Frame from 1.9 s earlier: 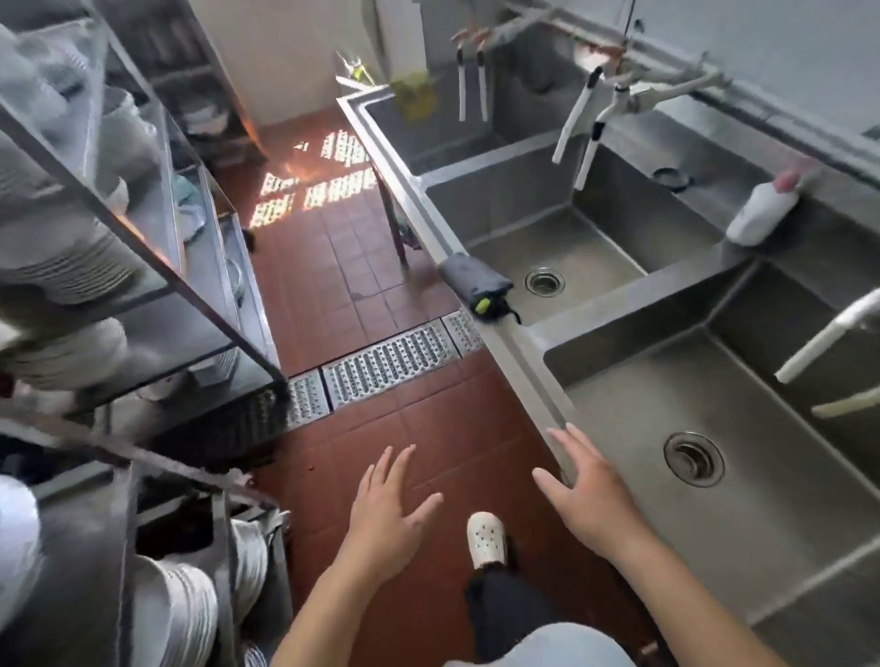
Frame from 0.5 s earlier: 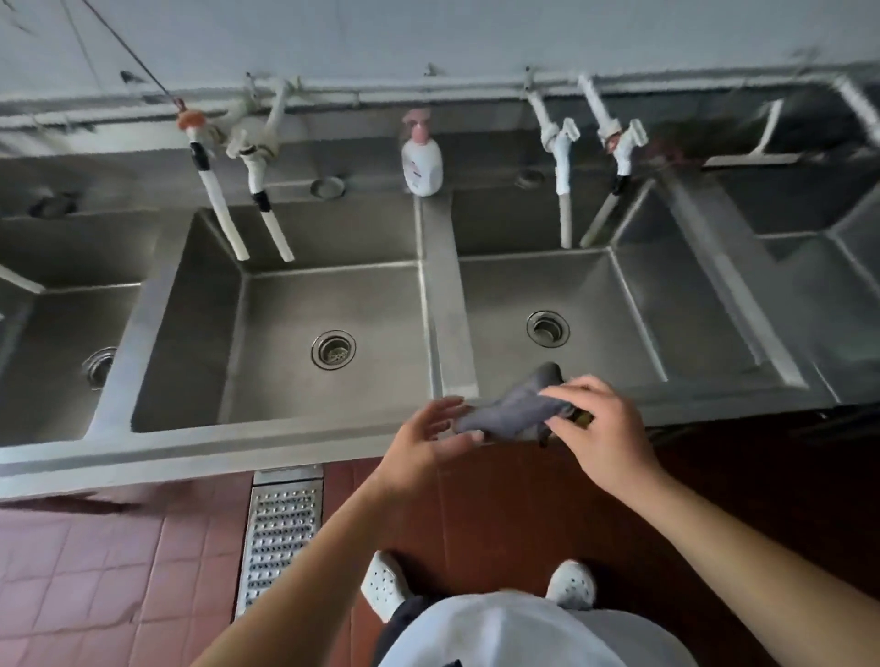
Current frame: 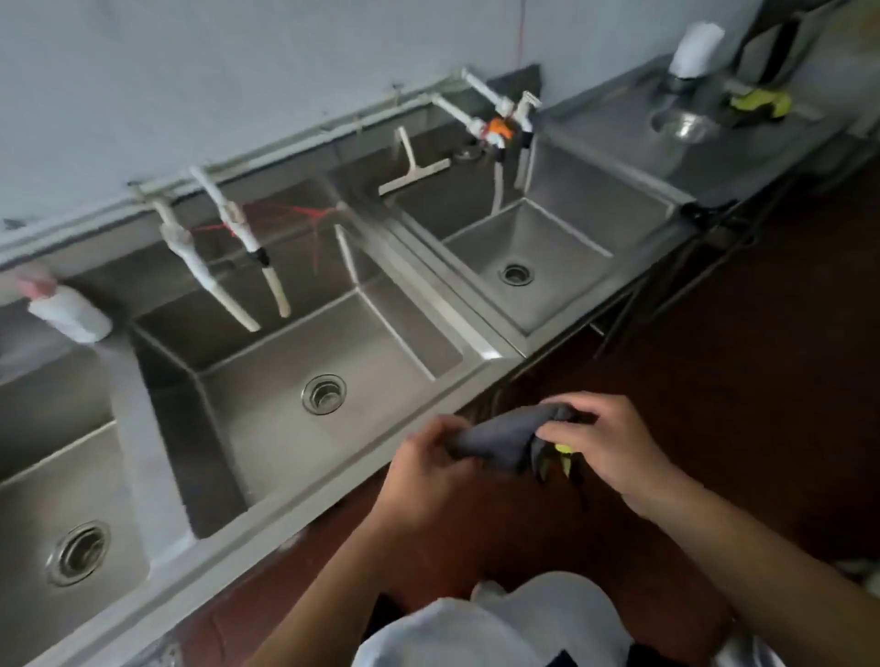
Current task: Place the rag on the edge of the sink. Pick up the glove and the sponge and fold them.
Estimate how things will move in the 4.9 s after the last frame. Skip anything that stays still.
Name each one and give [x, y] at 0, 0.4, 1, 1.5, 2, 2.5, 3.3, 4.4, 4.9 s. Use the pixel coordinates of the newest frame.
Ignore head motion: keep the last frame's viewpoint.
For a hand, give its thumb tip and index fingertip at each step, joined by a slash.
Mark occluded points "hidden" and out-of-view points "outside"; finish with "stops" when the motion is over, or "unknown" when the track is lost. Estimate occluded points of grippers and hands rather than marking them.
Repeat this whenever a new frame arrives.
dark gray folded rag: [512, 437] [683, 326] [736, 182] [753, 144] [732, 168] [766, 136] hidden hidden hidden
left hand: [482, 465]/[479, 431] [606, 313]/[613, 295] [678, 205]/[686, 193] [703, 186]/[696, 183] [687, 218]/[682, 211] [673, 206]/[644, 205] [546, 505]/[486, 548] unknown
right hand: [543, 430]/[537, 410] [712, 357]/[711, 329] [768, 194]/[774, 178] [740, 153]/[738, 146] [713, 181]/[708, 185] [702, 164]/[679, 159] [535, 439]/[485, 428] outside outside

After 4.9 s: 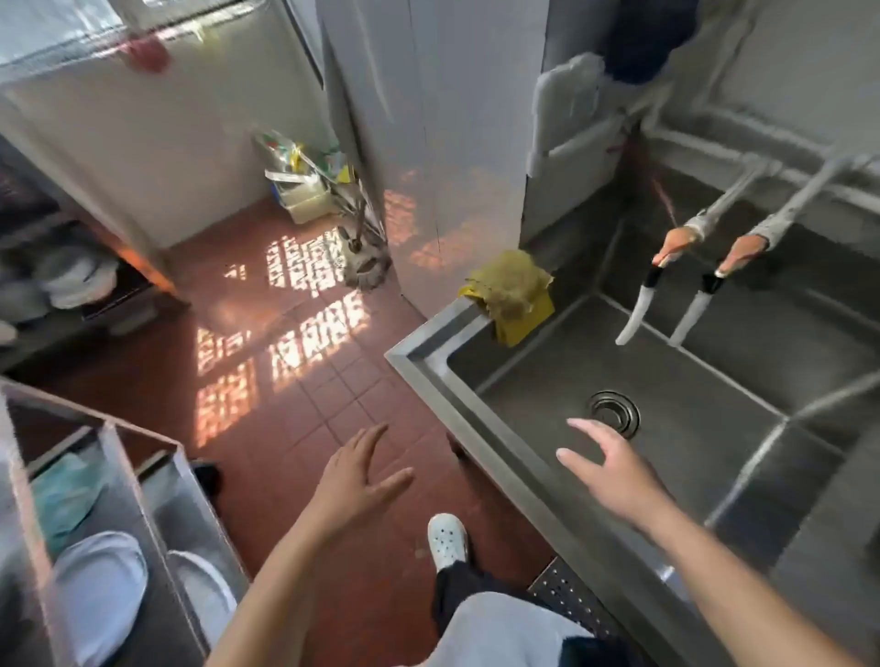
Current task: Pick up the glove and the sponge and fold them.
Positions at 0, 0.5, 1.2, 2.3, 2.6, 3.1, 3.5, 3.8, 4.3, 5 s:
yellow rubber gloves with sponge cloth: [512, 293] [512, 293] [501, 291] [495, 305] [536, 322] [604, 470] outside outside hidden hidden
left hand: [414, 469]/[387, 417] [391, 315]/[390, 315] [454, 276]/[460, 273] [511, 261]/[515, 262] [520, 253]/[538, 250] [578, 366]/[637, 361] outside outside unknown
right hand: [558, 459]/[562, 428] [482, 293]/[504, 283] [511, 307]/[517, 330] [502, 279]/[514, 280] [535, 286]/[552, 268] [631, 457]/[725, 439] outside unknown

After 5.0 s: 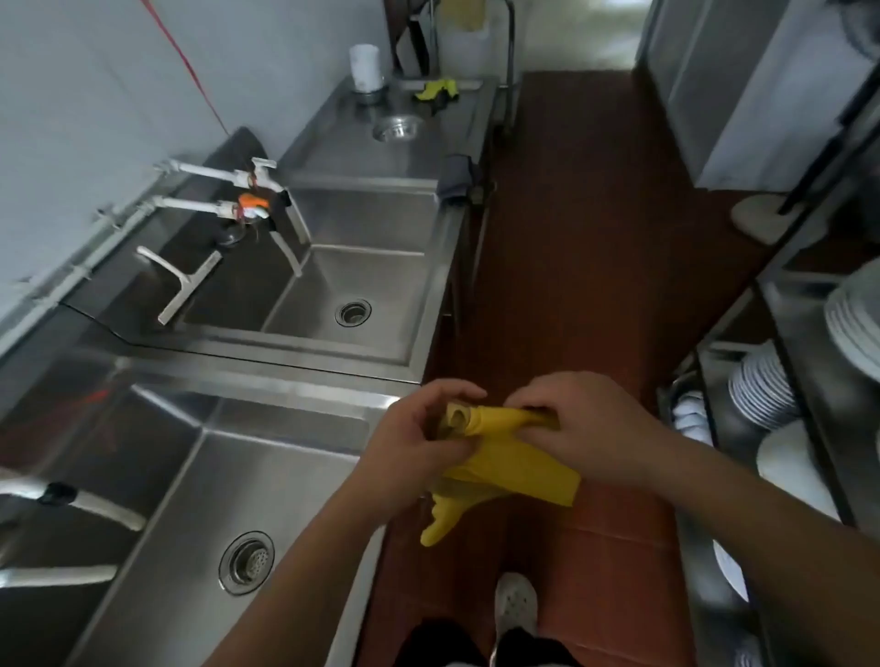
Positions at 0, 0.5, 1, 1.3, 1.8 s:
yellow rubber gloves with sponge cloth: [498, 461] [491, 218] [484, 132] [482, 102] [451, 128]
left hand: [473, 444]/[483, 394] [477, 231]/[475, 218] [479, 142]/[479, 141] [478, 102]/[473, 112] [442, 131]/[434, 138]
right hand: [511, 430]/[497, 418] [493, 200]/[482, 202] [483, 110]/[475, 115] [471, 88]/[463, 92] [428, 121]/[420, 129]

